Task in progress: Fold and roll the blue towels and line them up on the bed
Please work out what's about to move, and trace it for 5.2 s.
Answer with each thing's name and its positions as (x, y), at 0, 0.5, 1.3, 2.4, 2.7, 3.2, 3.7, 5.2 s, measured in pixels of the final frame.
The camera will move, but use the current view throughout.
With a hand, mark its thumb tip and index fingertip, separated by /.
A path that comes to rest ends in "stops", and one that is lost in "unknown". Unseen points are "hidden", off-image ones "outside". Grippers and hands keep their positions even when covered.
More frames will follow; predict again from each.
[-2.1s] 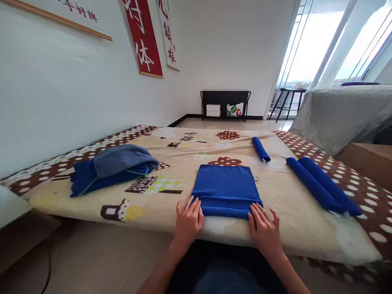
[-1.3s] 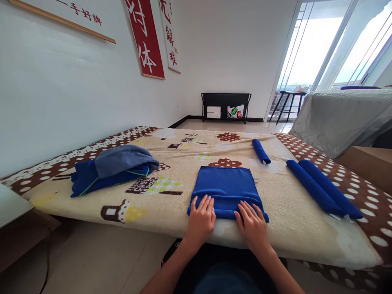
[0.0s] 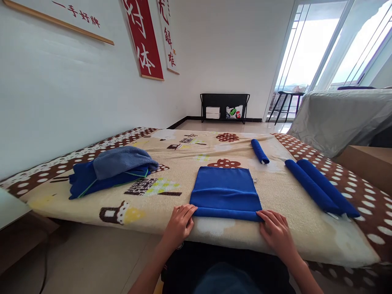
left hand: (189, 217)/(199, 209) (187, 219)/(196, 215) (204, 216)/(210, 205) (223, 211)/(225, 202) (204, 202)/(205, 194) (190, 217)/(201, 207) (191, 211)/(201, 204) (225, 210)/(228, 202)
right hand: (263, 223)/(257, 213) (266, 224)/(259, 221) (248, 219)/(242, 208) (229, 211)/(225, 203) (247, 206)/(244, 197) (265, 225)/(256, 215) (263, 216)/(255, 210) (232, 210)/(228, 202)

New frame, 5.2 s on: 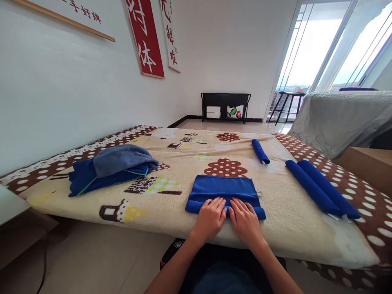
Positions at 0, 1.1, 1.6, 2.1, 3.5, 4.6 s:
left hand: (225, 210)/(228, 202) (205, 199)/(204, 194) (206, 197)/(205, 189) (221, 199)/(221, 188) (198, 215)/(204, 212) (218, 208)/(220, 201)
right hand: (232, 209)/(229, 201) (241, 203)/(245, 198) (243, 199)/(244, 194) (231, 199)/(230, 190) (258, 218)/(252, 217) (239, 208)/(238, 202)

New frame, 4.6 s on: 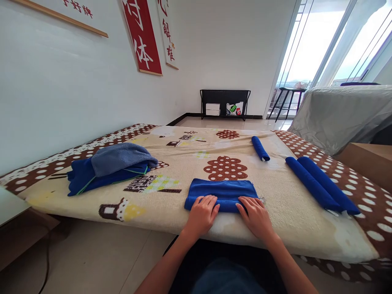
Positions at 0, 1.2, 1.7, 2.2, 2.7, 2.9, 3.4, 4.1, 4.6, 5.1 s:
left hand: (217, 206)/(219, 199) (205, 192)/(202, 185) (189, 213)/(201, 202) (191, 206)/(199, 200) (212, 208)/(221, 201) (226, 203)/(225, 197) (198, 196)/(199, 189) (190, 211)/(199, 199) (192, 206)/(200, 195) (199, 199)/(205, 193)
right hand: (239, 206)/(237, 199) (247, 195)/(247, 189) (261, 217)/(254, 204) (261, 211)/(255, 205) (242, 211)/(233, 199) (229, 204)/(226, 196) (246, 201)/(247, 192) (258, 213)/(252, 201) (256, 206)/(250, 197) (251, 201)/(243, 191)

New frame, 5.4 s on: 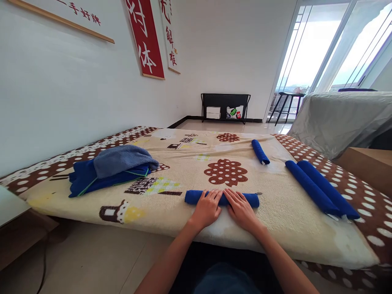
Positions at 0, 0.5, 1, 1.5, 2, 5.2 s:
royal blue towel: (222, 199) (223, 198) (222, 197) (230, 198) (241, 182) (318, 177)
left hand: (220, 206)/(225, 192) (197, 203)/(201, 191) (195, 202)/(200, 190) (197, 206)/(201, 195) (235, 226)/(234, 217) (129, 173)/(119, 171)
right hand: (230, 206)/(222, 192) (252, 206)/(247, 192) (253, 205)/(249, 193) (263, 199)/(258, 189) (240, 159)/(241, 152) unknown

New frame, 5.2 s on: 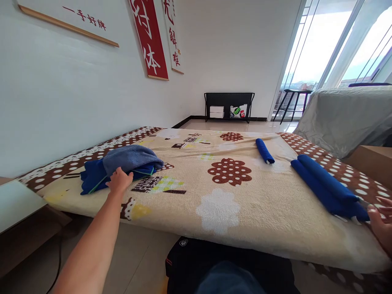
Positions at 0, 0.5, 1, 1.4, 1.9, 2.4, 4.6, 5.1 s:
gray-blue towel: (130, 158) (137, 154) (144, 150) (231, 191) (230, 200) (229, 201) hidden hidden

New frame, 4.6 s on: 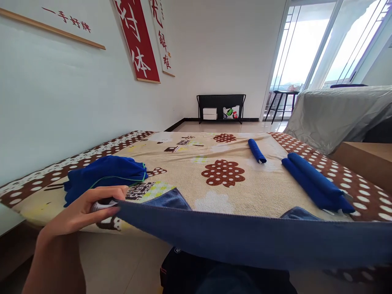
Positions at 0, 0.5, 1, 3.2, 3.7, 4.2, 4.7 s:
gray-blue towel: hidden hidden (252, 147) (225, 193) stops

